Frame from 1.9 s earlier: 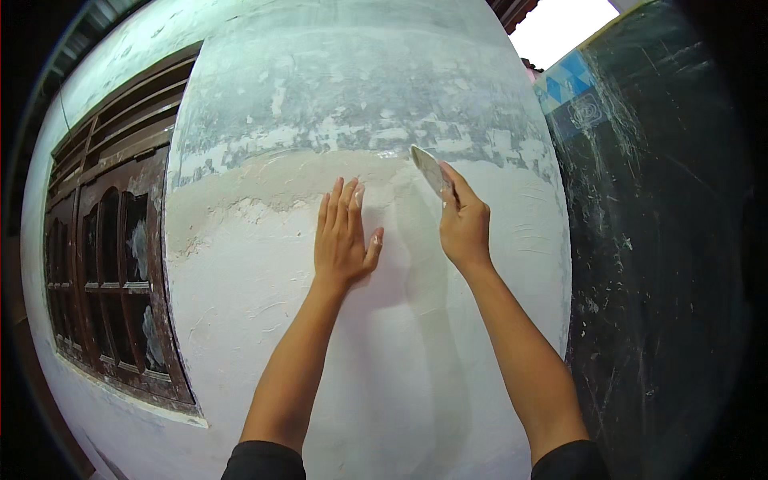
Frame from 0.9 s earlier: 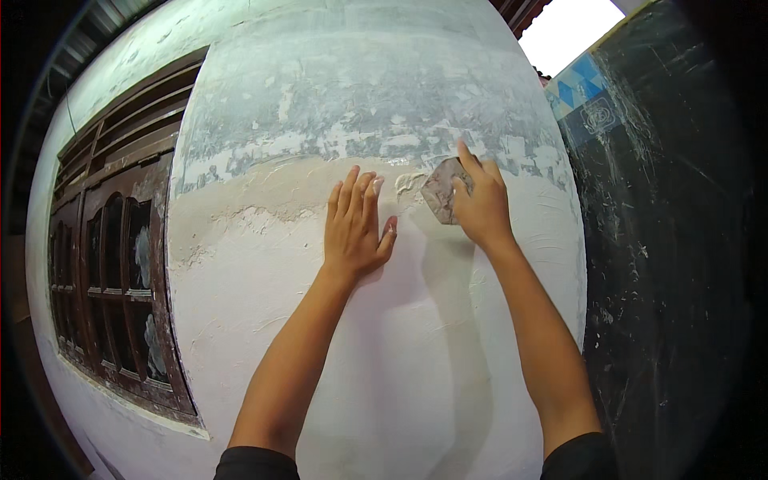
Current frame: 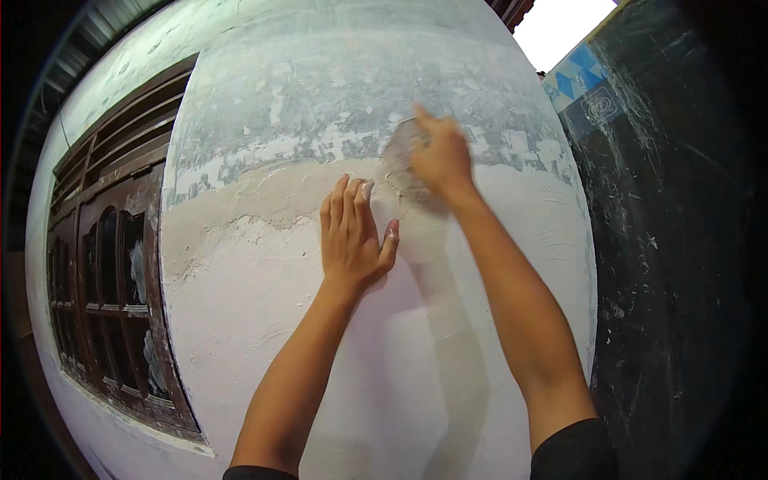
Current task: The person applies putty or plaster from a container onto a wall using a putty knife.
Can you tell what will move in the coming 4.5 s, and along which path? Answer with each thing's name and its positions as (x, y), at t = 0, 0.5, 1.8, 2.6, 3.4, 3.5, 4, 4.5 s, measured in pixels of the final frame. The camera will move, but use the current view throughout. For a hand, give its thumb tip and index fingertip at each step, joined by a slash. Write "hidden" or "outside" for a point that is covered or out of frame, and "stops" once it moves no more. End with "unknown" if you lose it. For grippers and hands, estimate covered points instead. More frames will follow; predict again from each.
putty-covered red hand scraper: (408, 152) (436, 152) (438, 161) (412, 173) (445, 163) (409, 178) (418, 168) (368, 174)
left hand: (386, 223)/(368, 181) (384, 218)/(354, 178) (354, 235)/(318, 184) (359, 234)/(335, 187) (373, 237)/(356, 189) (370, 237)/(352, 189) (351, 224)/(319, 189) (326, 221)/(295, 205)
right hand: (418, 145)/(419, 114) (437, 143)/(442, 119) (432, 143)/(445, 123) (426, 157)/(420, 126) (446, 152)/(440, 125) (433, 160)/(427, 132) (421, 155)/(425, 129) (381, 161)/(384, 135)

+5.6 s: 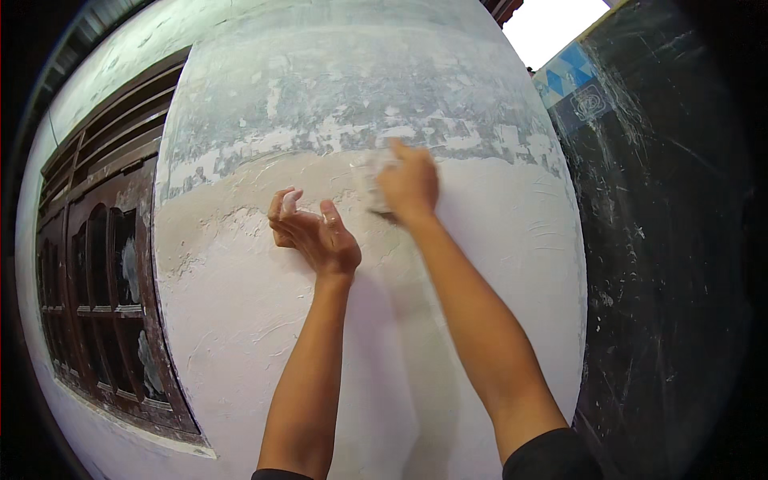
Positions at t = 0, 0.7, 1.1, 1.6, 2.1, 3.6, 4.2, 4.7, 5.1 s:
putty-covered red hand scraper: (382, 184) (455, 158) (434, 161) (451, 157) (431, 152) (403, 167) (437, 154) (446, 184) (450, 154)
left hand: (324, 204)/(296, 193) (353, 203)/(330, 180) (375, 208)/(351, 162) (384, 213)/(375, 165) (371, 211)/(372, 166) (370, 212)/(355, 171) (370, 213)/(354, 177) (372, 212)/(356, 180) (376, 216)/(360, 182)
right hand: (395, 167)/(395, 141) (460, 145)/(465, 124) (445, 147)/(451, 126) (453, 138)/(459, 117) (439, 139)/(446, 114) (434, 149)/(436, 126) (455, 163)/(453, 152) (447, 209)/(444, 202) (468, 145)/(469, 115)

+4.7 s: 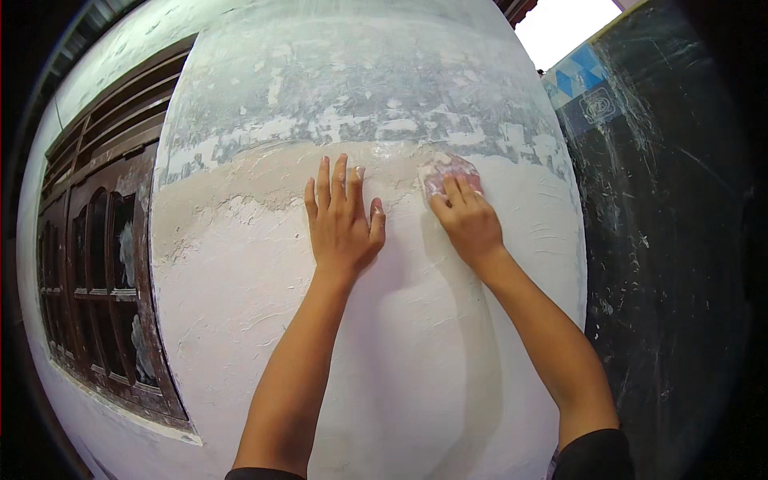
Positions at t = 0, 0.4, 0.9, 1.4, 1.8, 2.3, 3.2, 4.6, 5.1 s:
putty-covered red hand scraper: (450, 179) (455, 149) (458, 147) (463, 161) (477, 157) (513, 222) (656, 339) hidden hidden
left hand: (372, 203)/(357, 170) (376, 208)/(361, 172) (378, 210)/(364, 174) (377, 209)/(363, 177) (375, 209)/(364, 176) (396, 215)/(415, 197) (586, 359)/(620, 337) outside outside
right hand: (450, 204)/(447, 198) (475, 141)/(477, 110) (472, 138)/(475, 115) (476, 149)/(487, 126) (495, 155)/(509, 133) (529, 217)/(536, 189) (668, 336)/(674, 312) unknown

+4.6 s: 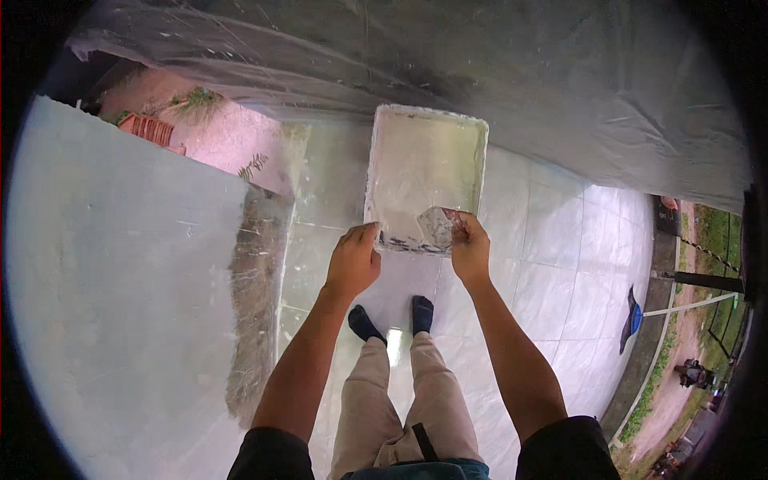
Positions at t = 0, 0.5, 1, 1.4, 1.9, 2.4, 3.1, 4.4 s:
putty-covered red hand scraper: (439, 227) (418, 226) (415, 209) (414, 210) (416, 211) (408, 219) (403, 211) (414, 217)
left hand: (372, 250)/(375, 227) (376, 251)/(361, 247) (364, 239)/(380, 238) unknown
right hand: (456, 226)/(452, 217) (437, 224)/(431, 213) (429, 205)/(422, 193) (428, 200)/(420, 189) (429, 204)/(423, 191) (424, 209)/(419, 196) (416, 201)/(408, 189) (428, 208)/(422, 195)

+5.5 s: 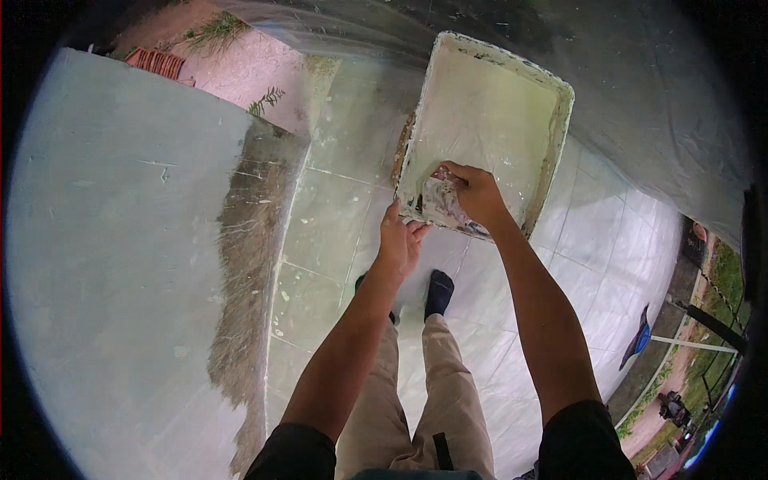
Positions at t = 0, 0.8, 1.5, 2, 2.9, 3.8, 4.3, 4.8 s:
putty-covered red hand scraper: (442, 199) (401, 116) hidden hidden hidden hidden hidden hidden
left hand: (392, 198)/(415, 195) (304, 146)/(272, 112) unknown
right hand: (457, 181)/(444, 162) (440, 119)/(431, 95) unknown

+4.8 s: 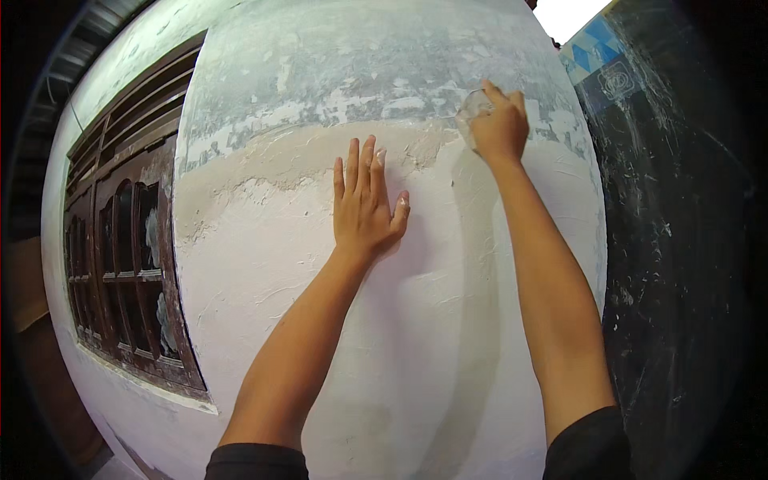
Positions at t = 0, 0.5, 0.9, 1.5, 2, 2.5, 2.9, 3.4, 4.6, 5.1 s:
putty-covered red hand scraper: (475, 118) (407, 135) (415, 129) (421, 149) (445, 138) (421, 152) (454, 128) (427, 140) (455, 140) (454, 120)
left hand: (398, 194)/(383, 149) (397, 194)/(372, 145) (397, 193)/(373, 146) (397, 196)/(372, 150) (396, 197)/(372, 153) (392, 102)/(388, 68) (369, 132)/(359, 102) (362, 166)/(351, 140) (370, 168)/(356, 146) (366, 171)/(354, 148)
right hand: (468, 112)/(469, 84) (435, 116)/(433, 88) (434, 110)/(431, 86) (443, 130)/(439, 102) (457, 129)/(455, 102) (433, 133)/(431, 106) (456, 121)/(457, 95) (439, 131)/(432, 106) (460, 129)/(462, 105) (459, 114)/(465, 90)

